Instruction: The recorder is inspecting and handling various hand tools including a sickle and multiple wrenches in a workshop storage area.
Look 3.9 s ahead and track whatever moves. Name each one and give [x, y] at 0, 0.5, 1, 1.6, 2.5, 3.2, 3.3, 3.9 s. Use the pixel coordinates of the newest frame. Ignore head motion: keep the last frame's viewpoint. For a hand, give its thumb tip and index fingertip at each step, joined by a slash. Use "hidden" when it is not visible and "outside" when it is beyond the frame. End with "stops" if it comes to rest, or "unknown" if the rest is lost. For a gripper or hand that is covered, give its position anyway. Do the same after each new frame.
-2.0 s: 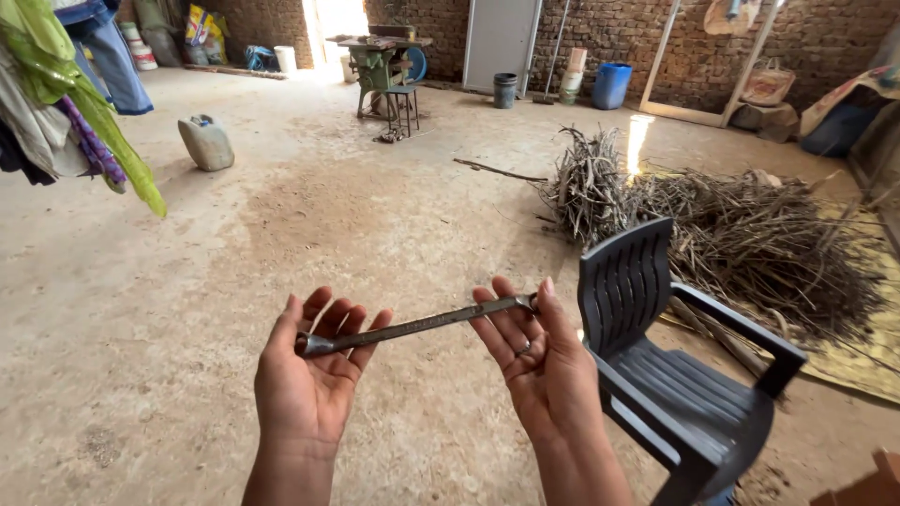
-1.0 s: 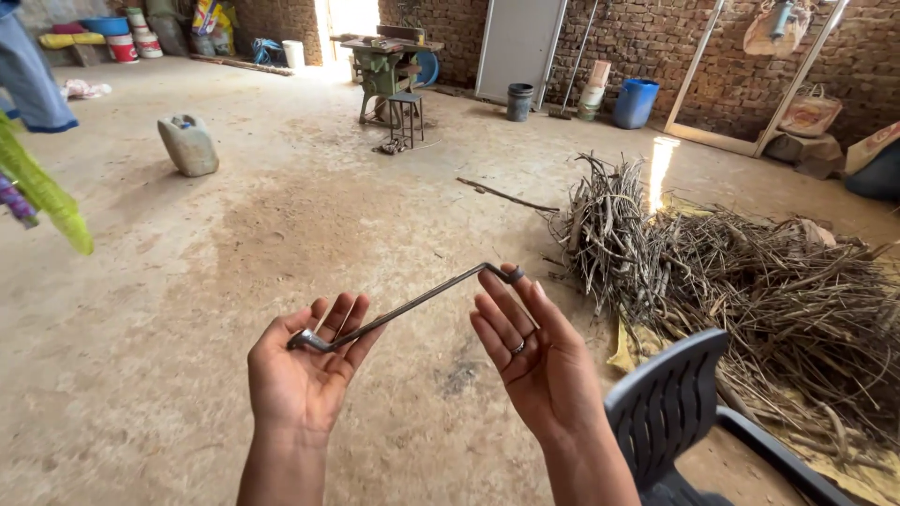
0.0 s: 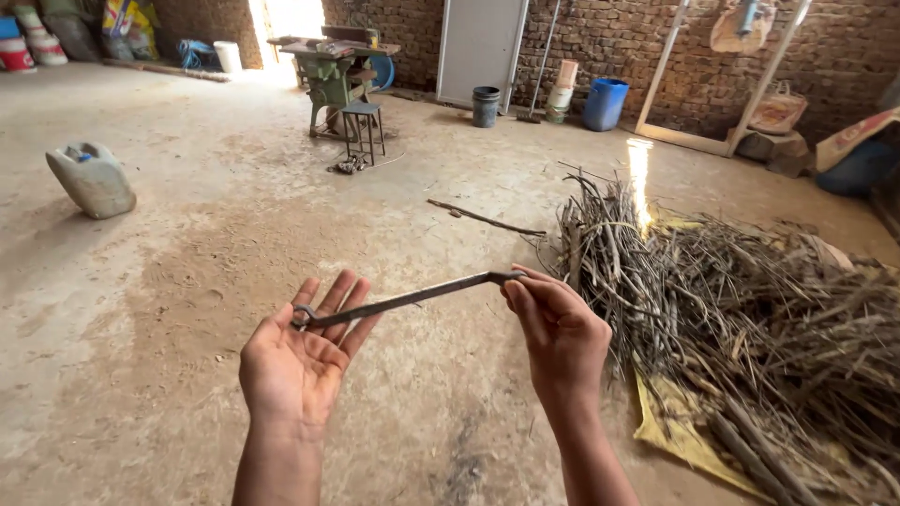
double-ended offset ring wrench: [409, 298] [486, 215] [485, 143] [438, 83] [406, 32] [339, 5] [338, 5] outside
left hand: [286, 310]/[317, 280] [375, 234]/[400, 234] [389, 155]/[407, 163] [356, 93]/[370, 94] [338, 41]/[353, 44] outside/[287, 8] outside/[285, 4] outside/[311, 5]
right hand: [516, 290]/[517, 280] [568, 195]/[570, 190] [559, 130]/[560, 127] [509, 75]/[509, 73] [457, 19]/[460, 22] [387, 10]/[393, 5] [385, 13]/[392, 9] outside

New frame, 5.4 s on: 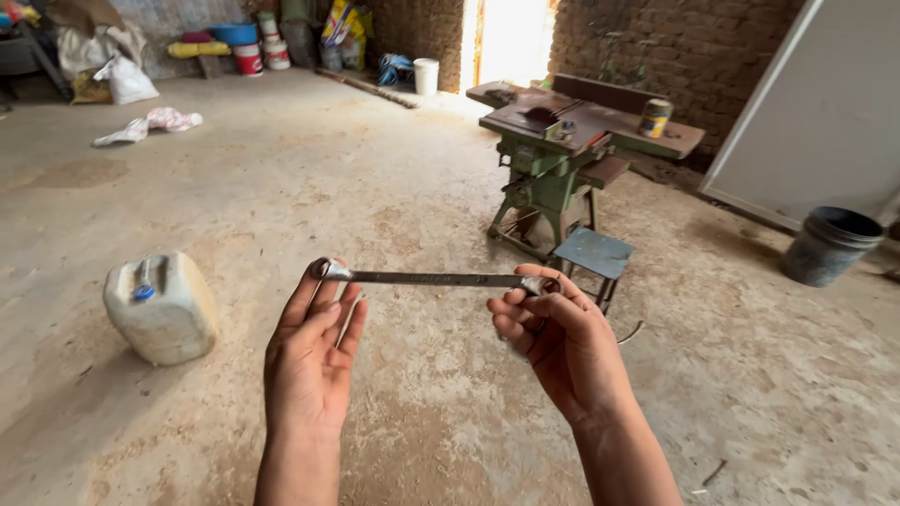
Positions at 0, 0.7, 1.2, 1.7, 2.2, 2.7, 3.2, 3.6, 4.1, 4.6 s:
double-ended offset ring wrench: [433, 280] [364, 206] [329, 183] [295, 133] [301, 120] [309, 103] [283, 93] [248, 91] [232, 104] [215, 100]
left hand: [334, 308]/[322, 267] [275, 211]/[282, 202] [267, 201]/[261, 192] [231, 136]/[232, 139] [243, 117]/[251, 127] [259, 110]/[262, 117] [222, 98]/[228, 102] [182, 96]/[191, 94] [175, 111]/[183, 106] [175, 105]/[161, 101]
right hand: [536, 301]/[523, 272] [448, 185]/[419, 198] [401, 182]/[384, 165] [352, 126]/[343, 118] [360, 101]/[348, 105] [358, 73]/[342, 77] [330, 75]/[316, 75] [299, 77]/[284, 77] [284, 88]/[271, 87] [264, 80]/[254, 88]

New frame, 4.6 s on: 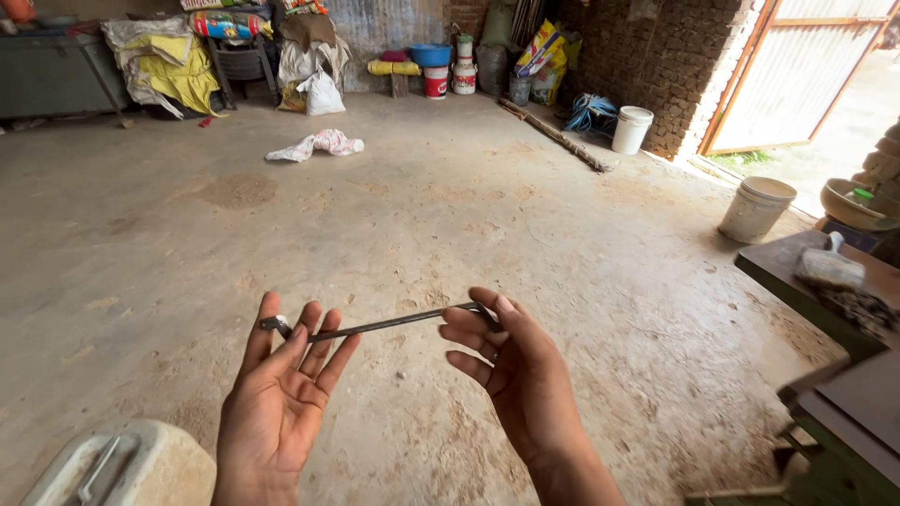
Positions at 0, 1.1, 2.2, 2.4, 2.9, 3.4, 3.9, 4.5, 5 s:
double-ended offset ring wrench: [382, 323] [353, 173] [360, 116] [357, 100] [352, 82] [377, 66] [412, 44] [437, 38] [446, 24]
left hand: [297, 332]/[279, 297] [302, 173]/[296, 170] [301, 112]/[307, 116] [300, 99]/[307, 101] [301, 86]/[307, 90] [333, 70]/[336, 69] [371, 45]/[377, 46] [406, 33]/[405, 40] [415, 20]/[417, 26]
right hand: [504, 301]/[469, 290] [428, 169]/[423, 172] [412, 114]/[406, 118] [410, 97]/[405, 101] [400, 76]/[394, 77] [425, 57]/[416, 62] [461, 41]/[451, 45] [481, 33]/[473, 37] [487, 20]/[478, 23]

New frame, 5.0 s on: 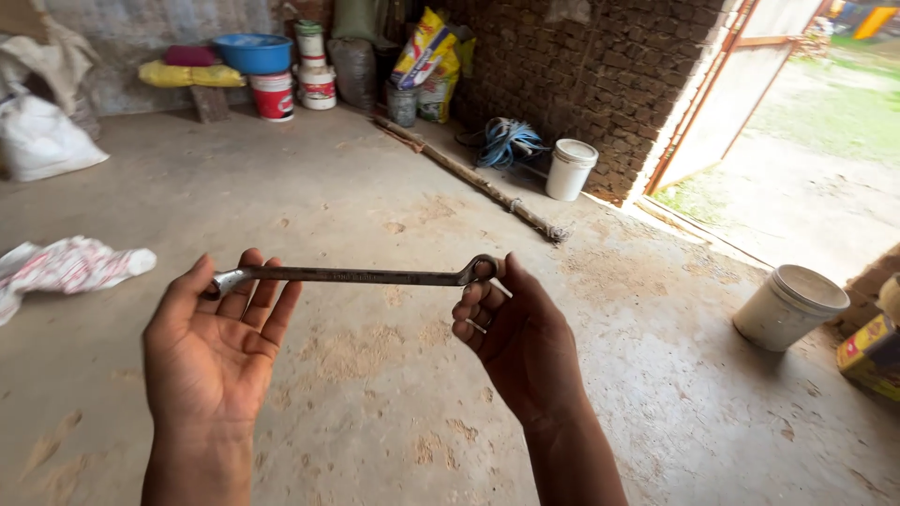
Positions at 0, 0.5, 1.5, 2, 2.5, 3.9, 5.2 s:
double-ended offset ring wrench: [352, 275] [384, 204] [416, 103] [382, 57] [372, 48] outside outside
left hand: [204, 265]/[223, 270] [284, 206]/[293, 205] [346, 104]/[356, 105] [329, 46]/[332, 50] [319, 43]/[328, 44] outside outside
right hand: [517, 258]/[483, 274] [490, 215]/[480, 212] [489, 103]/[480, 109] [445, 75]/[440, 74] [429, 56]/[424, 55] [378, 5]/[369, 7] outside

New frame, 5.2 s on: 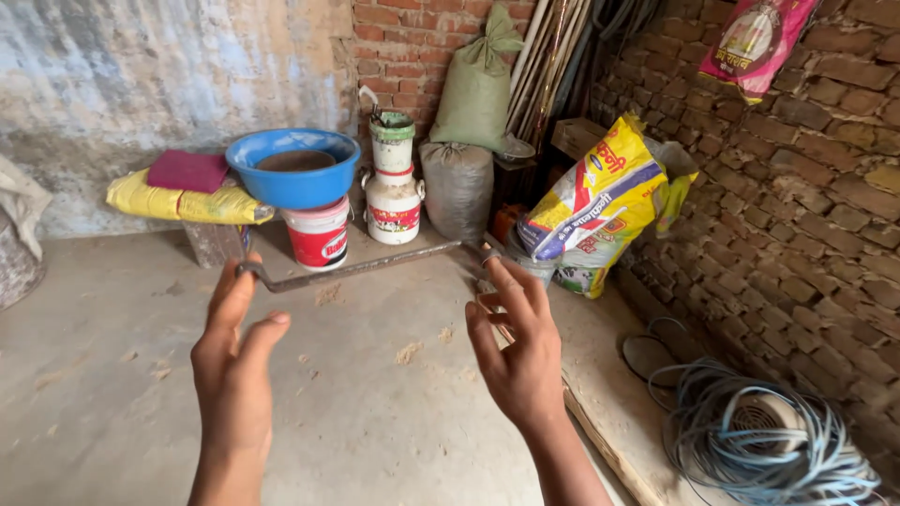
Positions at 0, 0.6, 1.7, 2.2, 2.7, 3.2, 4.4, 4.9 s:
double-ended offset ring wrench: [366, 266] [336, 180] [406, 95] [403, 83] [386, 52] [374, 37] [354, 109] [353, 152]
left hand: [272, 320]/[254, 266] [266, 192]/[254, 174] [329, 87]/[343, 86] [341, 65]/[353, 67] [331, 45]/[345, 42] [324, 29]/[337, 29] [334, 89]/[330, 96] [363, 126]/[337, 127]
right hand: [472, 307]/[494, 256] [422, 205]/[434, 195] [467, 119]/[475, 116] [468, 109]/[464, 107] [465, 63]/[440, 79] [454, 37]/[425, 59] [401, 112]/[389, 137] [381, 163]/[370, 184]

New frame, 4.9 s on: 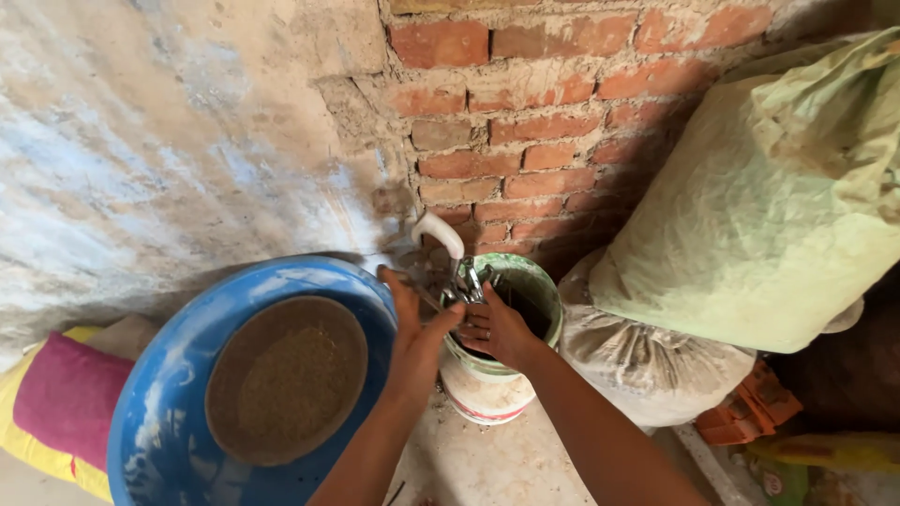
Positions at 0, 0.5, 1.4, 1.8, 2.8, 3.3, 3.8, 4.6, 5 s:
double-ended offset ring wrench: [427, 297] [466, 294] [490, 309] hidden hidden hidden hidden hidden hidden
left hand: [453, 307]/[385, 272] [495, 319]/[444, 261] [502, 322]/[498, 279] [495, 288]/[495, 278] [510, 311]/[502, 304] [504, 352]/[493, 324] [498, 339]/[491, 318] [510, 297]/[504, 285] [507, 328]/[501, 315]
right hand: [490, 284]/[464, 311] [492, 311]/[485, 304] [492, 297]/[494, 283] [487, 308]/[493, 297] [507, 322]/[502, 306] [491, 369]/[502, 335] [493, 359]/[497, 333] [508, 303]/[508, 292] [502, 334]/[506, 329]

